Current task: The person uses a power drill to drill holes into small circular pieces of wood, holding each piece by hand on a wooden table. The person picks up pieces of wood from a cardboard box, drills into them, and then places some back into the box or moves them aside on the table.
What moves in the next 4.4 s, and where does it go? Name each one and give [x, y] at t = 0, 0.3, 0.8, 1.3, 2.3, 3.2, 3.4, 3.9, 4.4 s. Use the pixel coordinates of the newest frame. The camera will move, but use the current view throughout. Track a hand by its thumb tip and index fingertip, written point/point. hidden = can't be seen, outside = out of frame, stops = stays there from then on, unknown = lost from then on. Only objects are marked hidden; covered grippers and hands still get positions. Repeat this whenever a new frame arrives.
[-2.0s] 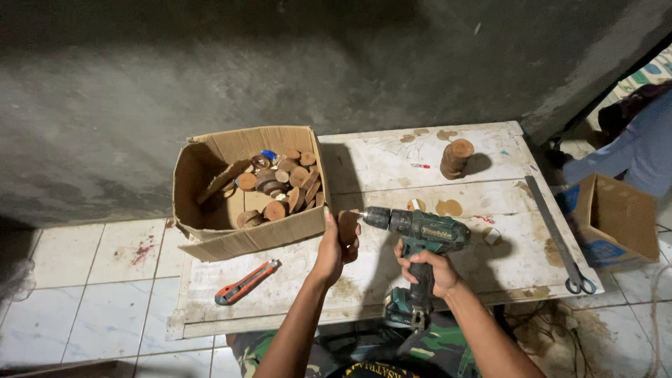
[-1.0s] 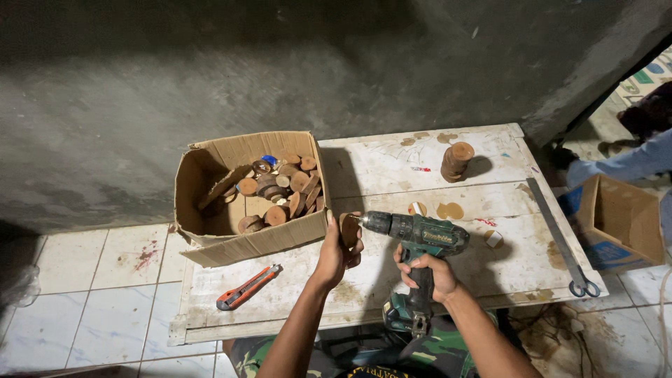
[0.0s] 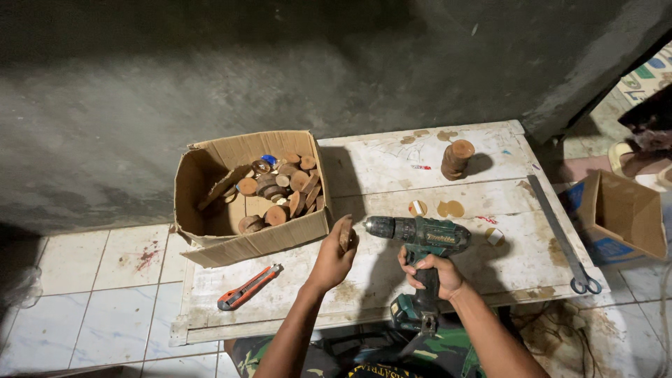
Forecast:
left hand: [356, 245]/[352, 216] [361, 236]/[366, 232] [357, 244]/[361, 235] [365, 237]/[371, 235] [364, 240]/[367, 232] [351, 248]/[350, 234] [352, 247]/[349, 231] [352, 248]/[345, 227] [352, 239]/[352, 232]
right hand: [420, 265]/[401, 258] [419, 265]/[402, 256] [415, 263]/[399, 255] [415, 262]/[398, 257] [416, 263]/[399, 254] [412, 259]/[402, 253] [413, 255]/[403, 250] [414, 244]/[404, 252] [412, 242]/[402, 252]

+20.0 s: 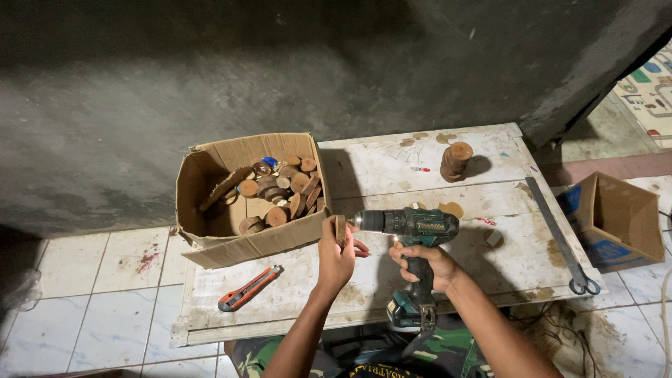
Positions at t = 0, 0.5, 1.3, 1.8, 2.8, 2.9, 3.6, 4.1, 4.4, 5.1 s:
green cordless power drill: [417, 240] [411, 241] [418, 241] [417, 241] [409, 241] [410, 242] [417, 241] [417, 241] [418, 241] [433, 239]
right hand: [402, 253]/[399, 249] [395, 254]/[392, 249] [403, 254]/[399, 250] [402, 254]/[400, 249] [395, 254]/[392, 251] [396, 254]/[393, 251] [402, 254]/[399, 249] [402, 253]/[400, 249] [404, 252]/[401, 249] [425, 246]/[416, 243]

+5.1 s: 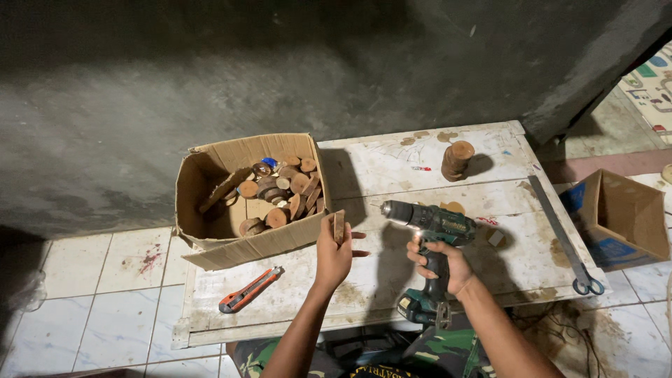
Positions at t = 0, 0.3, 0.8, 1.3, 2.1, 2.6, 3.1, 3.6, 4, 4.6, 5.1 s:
green cordless power drill: [434, 239] [433, 240] [414, 234] stops
round brown wooden disc: [338, 227] [337, 228] [341, 234] [334, 225] [346, 220] [361, 229] [382, 240] [463, 150] [463, 148] stops
left hand: [346, 225]/[342, 215] [348, 225]/[344, 217] [331, 214]/[351, 220] [352, 228]/[325, 198] [345, 213]/[340, 204] [345, 209]/[373, 213] [362, 227]/[392, 223] [349, 279]/[335, 254] [355, 278]/[343, 253] [355, 274]/[342, 256] [348, 275]/[334, 257]
right hand: [426, 246]/[417, 243] [425, 241]/[412, 239] [402, 231]/[398, 232] [396, 227]/[392, 232] [384, 233]/[396, 252] [394, 252]/[398, 217] [375, 259]/[381, 222] [455, 160]/[464, 140] [455, 155]/[462, 139] [435, 240]/[439, 237] [432, 255]/[430, 252]

